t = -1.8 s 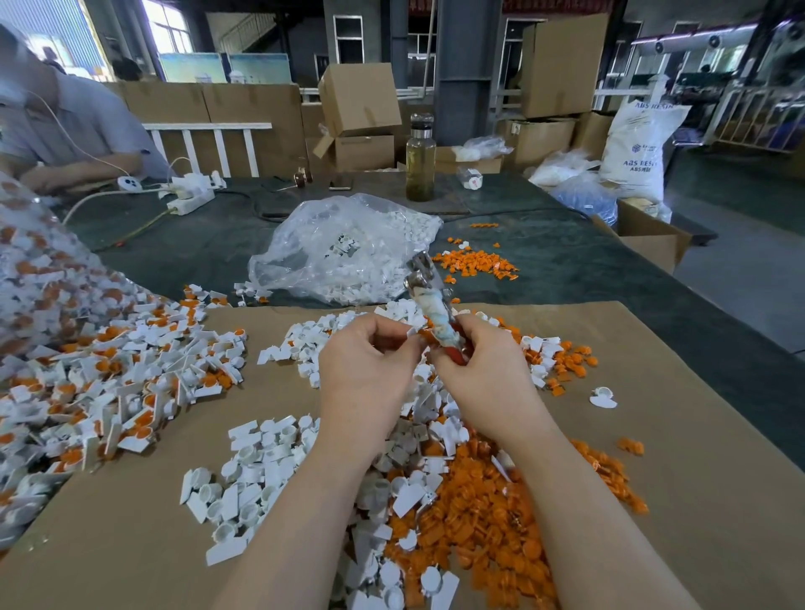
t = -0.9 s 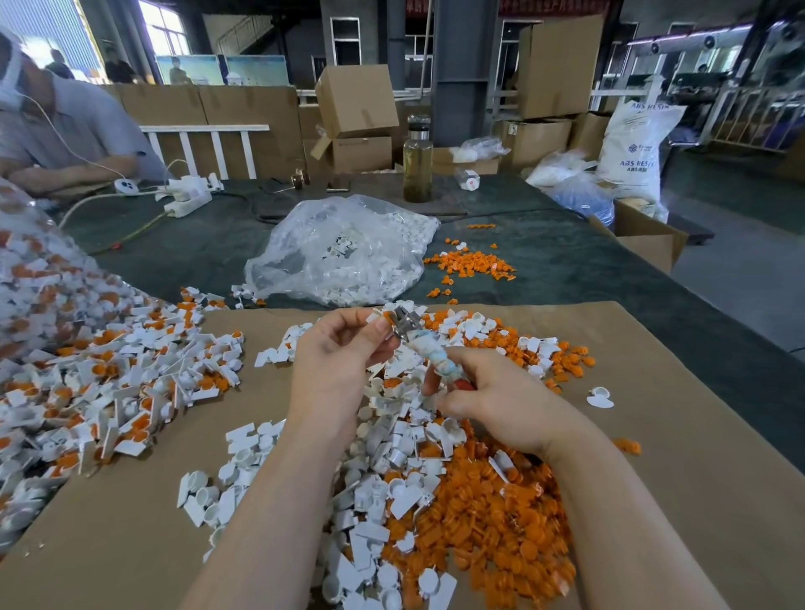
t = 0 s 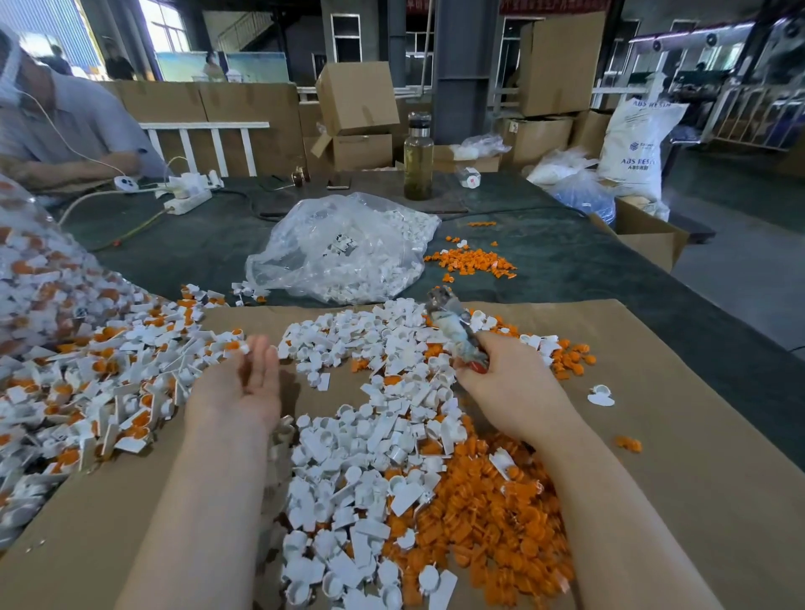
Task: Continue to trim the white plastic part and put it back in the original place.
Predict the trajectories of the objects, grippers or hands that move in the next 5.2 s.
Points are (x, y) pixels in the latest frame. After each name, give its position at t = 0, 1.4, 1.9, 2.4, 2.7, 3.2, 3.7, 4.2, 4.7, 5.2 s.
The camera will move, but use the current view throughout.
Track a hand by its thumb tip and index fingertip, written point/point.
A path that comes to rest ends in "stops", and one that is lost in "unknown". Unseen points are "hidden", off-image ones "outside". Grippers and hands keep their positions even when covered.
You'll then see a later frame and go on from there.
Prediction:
pliers with taped red handles: (457, 331) (468, 354) (466, 353) (480, 352) (471, 369) (473, 315) (457, 301) (460, 301) (444, 310) (449, 331)
white plastic part with orange insert: hidden hidden hidden hidden (374, 364) (384, 335) (408, 330) (426, 329) (421, 331) (402, 317)
left hand: (243, 351)/(253, 341) (350, 377)/(371, 341) (343, 376)/(382, 368) (361, 388)/(371, 381) (375, 361)/(380, 356) (391, 338)/(389, 328) (414, 331)/(408, 336) (433, 332)/(437, 332) (428, 326)/(425, 336) (404, 321)/(402, 321)
right hand: (457, 359)/(466, 372) (467, 380)/(483, 370) (467, 382)/(475, 378) (485, 390)/(498, 389) (468, 403)/(494, 397) (450, 346)/(458, 345) (432, 330)/(440, 324) (434, 332)/(447, 332) (437, 345)/(436, 337) (441, 382)/(435, 365)

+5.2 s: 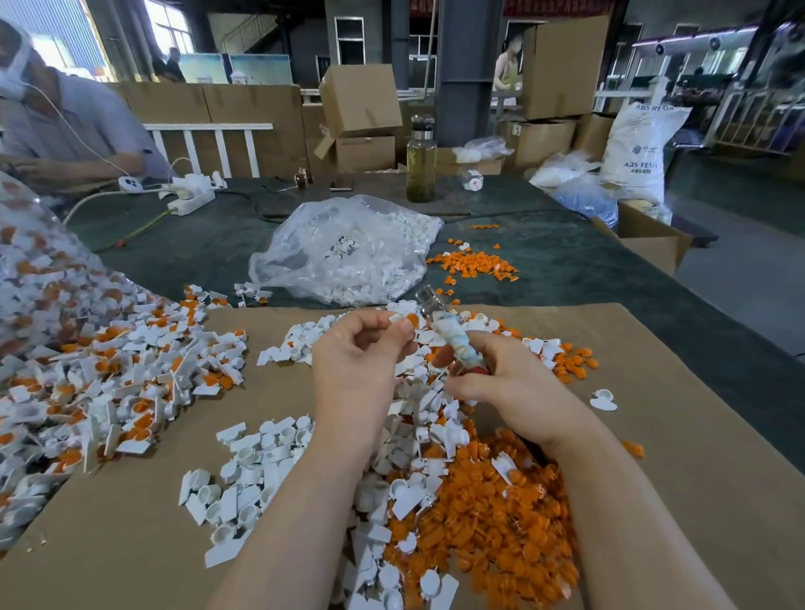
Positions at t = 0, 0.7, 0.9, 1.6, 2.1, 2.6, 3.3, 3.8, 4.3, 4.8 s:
pliers with taped red handles: (452, 333) (435, 346) (432, 347) (499, 324) (484, 351) (476, 359) (489, 318) (466, 307) stops
white plastic part with orange insert: (405, 319) (388, 311) (387, 311) (223, 353) hidden hidden hidden hidden hidden hidden
white plastic part with orange insert: hidden hidden hidden hidden hidden hidden (368, 336) (397, 327) (418, 325) (431, 325)
left hand: (406, 323)/(405, 323) (394, 317)/(391, 316) (390, 316)/(388, 316) (222, 357)/(233, 348) (206, 340)/(215, 343) (335, 383)/(362, 367) (370, 344)/(372, 329) (406, 327)/(403, 325) (421, 332)/(418, 328) (438, 329)/(441, 324)
right hand: (444, 385)/(437, 367) (433, 402)/(421, 389) (435, 397)/(420, 391) (501, 352)/(505, 367) (492, 377)/(504, 374) (484, 381)/(492, 379) (466, 344)/(476, 338) (437, 334)/(451, 339) (435, 327)/(447, 322) (439, 324)/(451, 326)

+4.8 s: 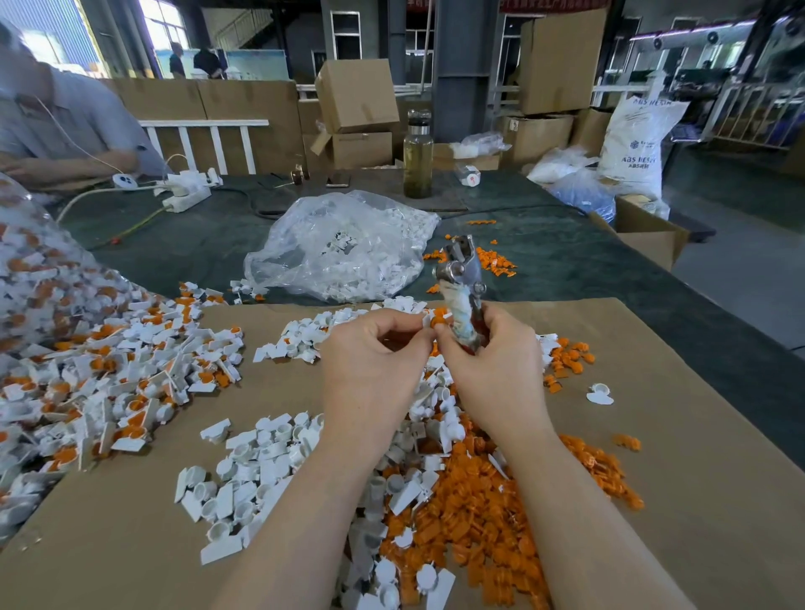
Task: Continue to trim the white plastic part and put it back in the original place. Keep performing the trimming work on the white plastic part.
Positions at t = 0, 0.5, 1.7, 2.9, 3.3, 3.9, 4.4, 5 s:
pliers with taped red handles: (462, 299) (448, 305) (428, 343) (448, 326) (445, 326) (408, 328) (473, 311) (480, 339)
white plastic part with orange insert: (426, 321) (414, 321) (382, 306) (216, 349) hidden hidden hidden hidden
left hand: (434, 324)/(437, 319) (421, 319)/(417, 318) (389, 314)/(382, 309) (212, 362)/(226, 348) (274, 300)/(279, 308) (432, 329)/(416, 323) (425, 419)/(409, 353) (438, 417)/(419, 358)
right hand: (435, 319)/(447, 321) (430, 341)/(432, 337) (423, 390)/(411, 380) (442, 361)/(457, 362) (442, 360)/(454, 360) (418, 376)/(408, 322) (481, 355)/(484, 366) (507, 377)/(500, 361)

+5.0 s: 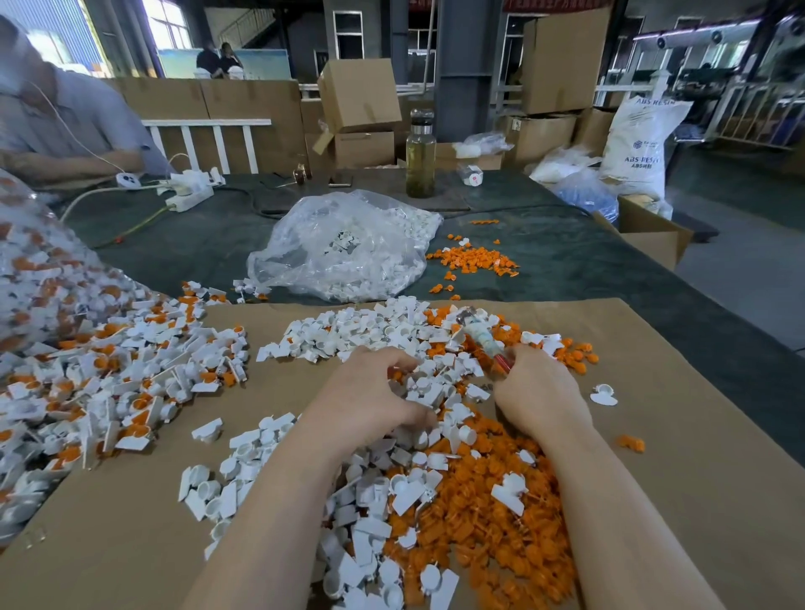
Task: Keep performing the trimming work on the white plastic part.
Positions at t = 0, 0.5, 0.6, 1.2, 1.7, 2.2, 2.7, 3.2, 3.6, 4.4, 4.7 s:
pliers with taped red handles: (483, 340) (479, 333) (479, 334) (475, 299) (454, 291) (439, 292) (459, 278) (468, 274) (453, 279) (418, 327) (413, 331)
white plastic part with orange insert: hidden hidden hidden (393, 380) (411, 339) (410, 332) (417, 324) (427, 324) (418, 320) (367, 297) (365, 296)
left hand: (441, 417)/(423, 358) (403, 381)/(403, 356) (372, 371)/(391, 354) (400, 389)/(388, 371) (404, 348)/(416, 331) (409, 331)/(418, 357) (419, 331)/(416, 326) (430, 331)/(441, 328) (425, 323)/(420, 330) (367, 301)/(366, 301) (365, 299)/(364, 302)
right hand: (510, 378)/(503, 361) (486, 371)/(490, 373) (482, 369)/(487, 372) (465, 345)/(457, 340) (429, 342)/(427, 336) (424, 340)/(427, 334) (429, 327)/(437, 327) (432, 326)/(437, 322) (432, 328)/(426, 320) (420, 389)/(419, 373) (424, 385)/(413, 382)

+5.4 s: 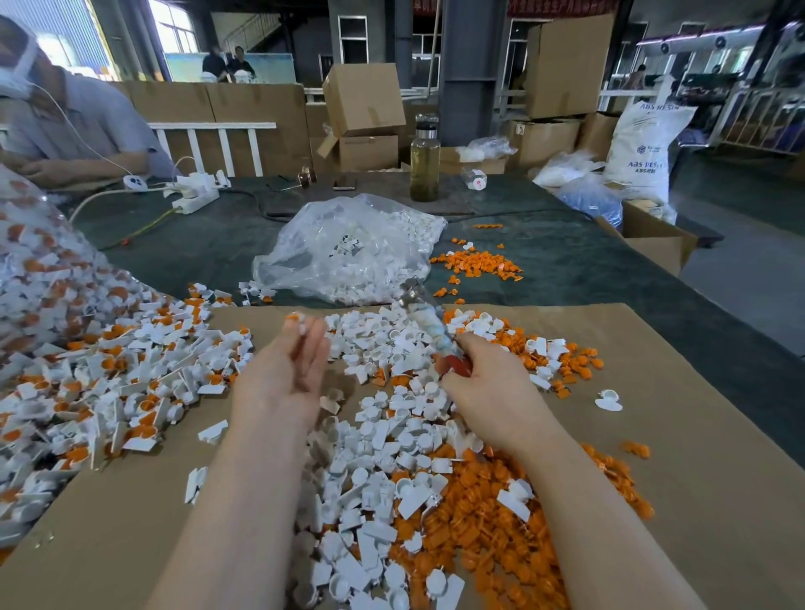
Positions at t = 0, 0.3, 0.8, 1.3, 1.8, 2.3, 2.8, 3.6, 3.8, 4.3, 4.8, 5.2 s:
pliers with taped red handles: (436, 331) (478, 314) (482, 344) (458, 370) (478, 323) (460, 309) (455, 298) (458, 290) (449, 294) (462, 312) (430, 340) (423, 342)
white plastic part with orange insert: (297, 321) (210, 357) hidden hidden hidden hidden hidden hidden hidden hidden hidden hidden
white plastic part with orange insert: hidden hidden hidden hidden hidden (418, 363) (421, 335) (434, 335) (428, 335) (399, 319) (382, 311) (376, 312)
left hand: (302, 321)/(308, 322) (214, 363)/(223, 351) (330, 327)/(325, 324) (451, 439)/(438, 393) (471, 395)/(456, 376) (419, 357)/(421, 359) (426, 347)/(420, 339) (437, 340)/(441, 338) (433, 338)/(435, 336) (399, 322)/(397, 320) (386, 315)/(384, 312) (381, 316)/(381, 313)
right hand: (439, 361)/(448, 374) (479, 344)/(487, 370) (482, 397)/(492, 395) (465, 401)/(486, 405) (479, 360)/(486, 370) (457, 347)/(457, 338) (445, 334)/(447, 322) (441, 334)/(456, 316) (442, 337)/(447, 316) (456, 375)/(448, 363) (432, 405)/(429, 386) (434, 394)/(427, 394)

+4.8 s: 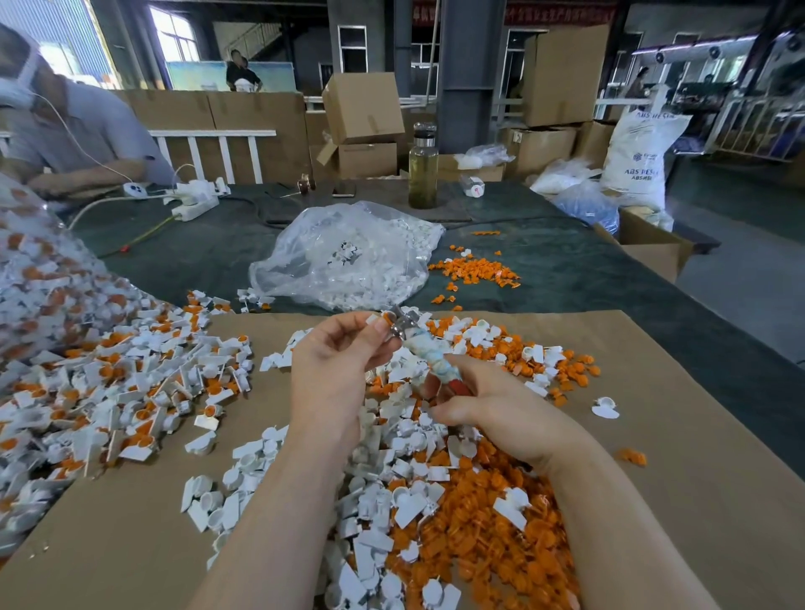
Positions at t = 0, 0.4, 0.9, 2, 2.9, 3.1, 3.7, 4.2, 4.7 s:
pliers with taped red handles: (426, 348) (420, 350) (451, 337) (474, 377) (468, 301) (468, 301) (466, 302) (450, 305) (454, 331)
white plastic part with orange insert: (379, 319) (373, 320) (300, 330) hidden hidden hidden hidden hidden hidden
white plastic part with orange insert: hidden hidden hidden hidden (418, 336) (423, 333) (432, 331) (426, 335) (402, 325)
left hand: (383, 323)/(381, 320) (378, 324)/(378, 321) (307, 335)/(310, 332) (333, 400)/(320, 407) (430, 345)/(419, 338) (434, 344)/(423, 338) (440, 336)/(432, 332) (436, 336)/(427, 337) (402, 325)/(398, 325)
right hand: (429, 414)/(426, 394) (430, 402)/(423, 402) (448, 370)/(460, 381) (480, 412)/(497, 411) (442, 336)/(452, 332) (442, 331)/(454, 330) (441, 332)/(452, 327) (440, 343)/(441, 339) (445, 393)/(438, 375)

